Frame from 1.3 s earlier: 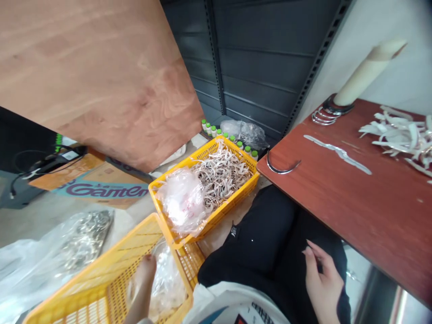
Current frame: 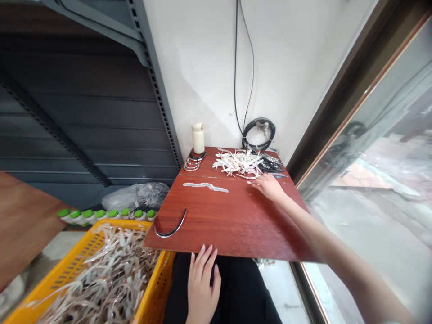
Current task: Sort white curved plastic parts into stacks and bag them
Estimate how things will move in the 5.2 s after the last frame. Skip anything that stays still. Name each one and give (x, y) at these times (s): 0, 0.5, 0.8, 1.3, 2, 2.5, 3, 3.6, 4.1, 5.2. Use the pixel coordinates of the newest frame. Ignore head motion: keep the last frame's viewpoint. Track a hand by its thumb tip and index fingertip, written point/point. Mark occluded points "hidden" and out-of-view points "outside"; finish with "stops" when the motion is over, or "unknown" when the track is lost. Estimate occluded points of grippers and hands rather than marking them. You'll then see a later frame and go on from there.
white curved plastic part: hidden (232, 226) (225, 240) (218, 242) (209, 239) hidden hidden hidden hidden hidden
white curved plastic part: hidden (251, 193) (251, 193) (243, 190) (212, 243) hidden hidden hidden hidden hidden
white curved plastic part: hidden hidden hidden hidden hidden hidden (246, 156) (258, 247) (240, 245) (215, 250)
stack of white curved plastic parts: hidden hidden hidden hidden hidden (220, 240) (220, 240) (220, 240) (216, 239) (205, 239)
left hand: (213, 270)/(217, 252) (220, 261)/(218, 242) (218, 246)/(223, 240) (213, 246)/(207, 232) (213, 246)/(214, 234) (211, 246)/(216, 238) (211, 247)/(216, 238) (211, 246)/(216, 238) (207, 246)/(211, 239) (201, 247)/(202, 238)
right hand: (254, 186)/(252, 186) (238, 208)/(241, 210) (235, 222)/(240, 209) (245, 192)/(245, 193) (216, 236)/(217, 239) (242, 168)/(244, 169) (251, 155)/(250, 160) (270, 241)/(262, 234) (250, 245)/(244, 240) (247, 170)/(249, 170)

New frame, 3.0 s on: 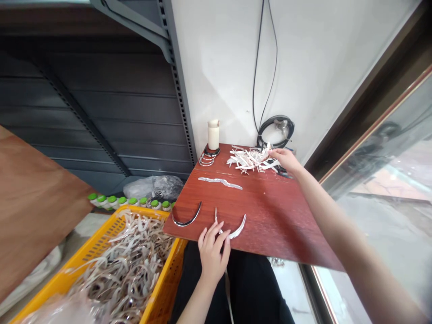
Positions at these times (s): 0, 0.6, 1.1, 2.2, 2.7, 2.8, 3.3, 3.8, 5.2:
white curved plastic part: (267, 151) (279, 241) (261, 237) (245, 239) stops
white curved plastic part: hidden hidden hidden hidden (276, 154) (261, 165) (215, 221) (210, 229) hidden
stack of white curved plastic parts: (234, 234) (234, 234) (230, 232) (220, 231) (220, 232) (220, 232) (218, 233) (212, 234) (220, 230)
left hand: (224, 239)/(230, 231) (225, 239)/(229, 231) (221, 238)/(225, 232) (215, 238)/(216, 230) (216, 237)/(217, 229) (217, 237)/(217, 229) (219, 235)/(211, 225) (218, 235)/(210, 224) (218, 234)/(215, 227)
right hand: (267, 153)/(267, 157) (286, 239)/(276, 232) (264, 241)/(258, 236) (262, 167)/(263, 168) (281, 146)/(282, 151) (265, 152)/(268, 156) (203, 207)/(209, 212) (213, 228)/(207, 227) (266, 151)/(267, 153)

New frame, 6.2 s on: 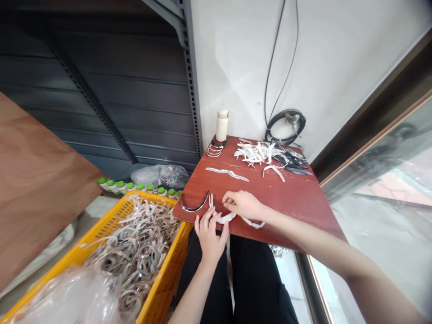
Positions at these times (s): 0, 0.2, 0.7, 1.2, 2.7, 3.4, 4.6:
white curved plastic part: (274, 168) (274, 168) (281, 164) (275, 188) hidden hidden hidden
white curved plastic part: hidden hidden hidden (281, 167) (275, 165) (242, 187) (221, 202)
right hand: (228, 203)/(225, 203) (258, 175)/(259, 175) (283, 168)/(286, 170) (281, 197)/(280, 194) (275, 165)/(275, 165) (244, 182)/(241, 186) (226, 206)/(228, 210)

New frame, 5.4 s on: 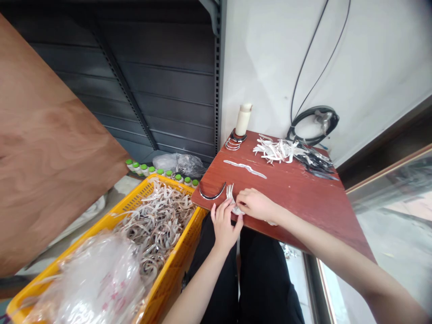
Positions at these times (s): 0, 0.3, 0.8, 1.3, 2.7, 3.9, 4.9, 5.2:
small clear plastic bag: hidden hidden hidden hidden (203, 261) (201, 262) (215, 261) (213, 255)
left hand: (238, 214)/(235, 205) (237, 219)/(233, 205) (126, 265)/(107, 270) (135, 276)/(116, 277) (207, 252)/(206, 257) (219, 258)/(220, 263) (216, 254)/(216, 263) (217, 254)/(216, 259)
right hand: (237, 204)/(240, 208) (244, 211)/(240, 210) (234, 267)/(228, 266) (218, 276)/(213, 282) (213, 278)/(208, 273) (222, 264)/(216, 264) (230, 249)/(227, 254) (226, 259)/(224, 252)

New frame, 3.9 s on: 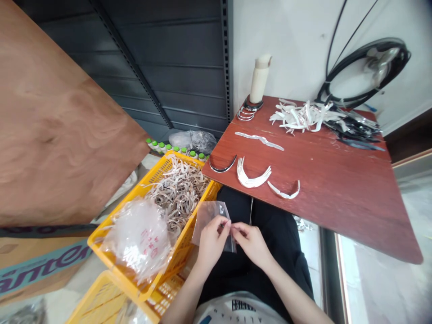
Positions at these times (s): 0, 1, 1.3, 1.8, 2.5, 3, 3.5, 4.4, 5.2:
stack of white curved plastic parts: (251, 182) (251, 182) (251, 182) (251, 182) (245, 185) (243, 186) (240, 192) (236, 214) (228, 225)
small clear plastic bag: (213, 225) (226, 225) (224, 220) (223, 211) (217, 210) (222, 209) (221, 209) (215, 216) (214, 225)
left hand: (229, 223)/(231, 227) (227, 220)/(227, 227) (227, 220)/(227, 224) (229, 226)/(234, 217) (219, 223)/(222, 208) (224, 222)/(227, 206) (227, 221)/(227, 206) (224, 242)/(230, 215) (225, 248)/(227, 216)
right hand: (232, 228)/(227, 228) (241, 217)/(238, 221) (236, 225)/(235, 219) (237, 223)/(232, 222) (243, 189)/(241, 184) (241, 192)/(238, 182) (242, 201)/(234, 195) (232, 236)/(226, 233) (230, 236)/(229, 238)

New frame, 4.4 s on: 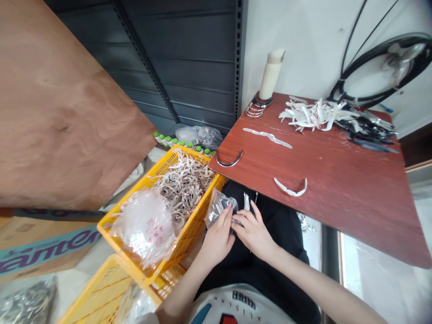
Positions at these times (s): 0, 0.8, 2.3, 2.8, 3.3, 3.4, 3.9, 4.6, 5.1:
stack of white curved plastic parts: (240, 209) (233, 219) hidden hidden hidden hidden hidden hidden hidden
white curved plastic part: hidden hidden hidden hidden hidden hidden (336, 108) (260, 184) (258, 181)
right hand: (236, 229)/(230, 226) (235, 229)/(233, 231) (228, 233)/(227, 231) (242, 227)/(236, 224) (324, 129)/(324, 127) (322, 128)/(321, 127) (325, 115)/(322, 119) (268, 181)/(270, 176) (327, 123)/(326, 120)

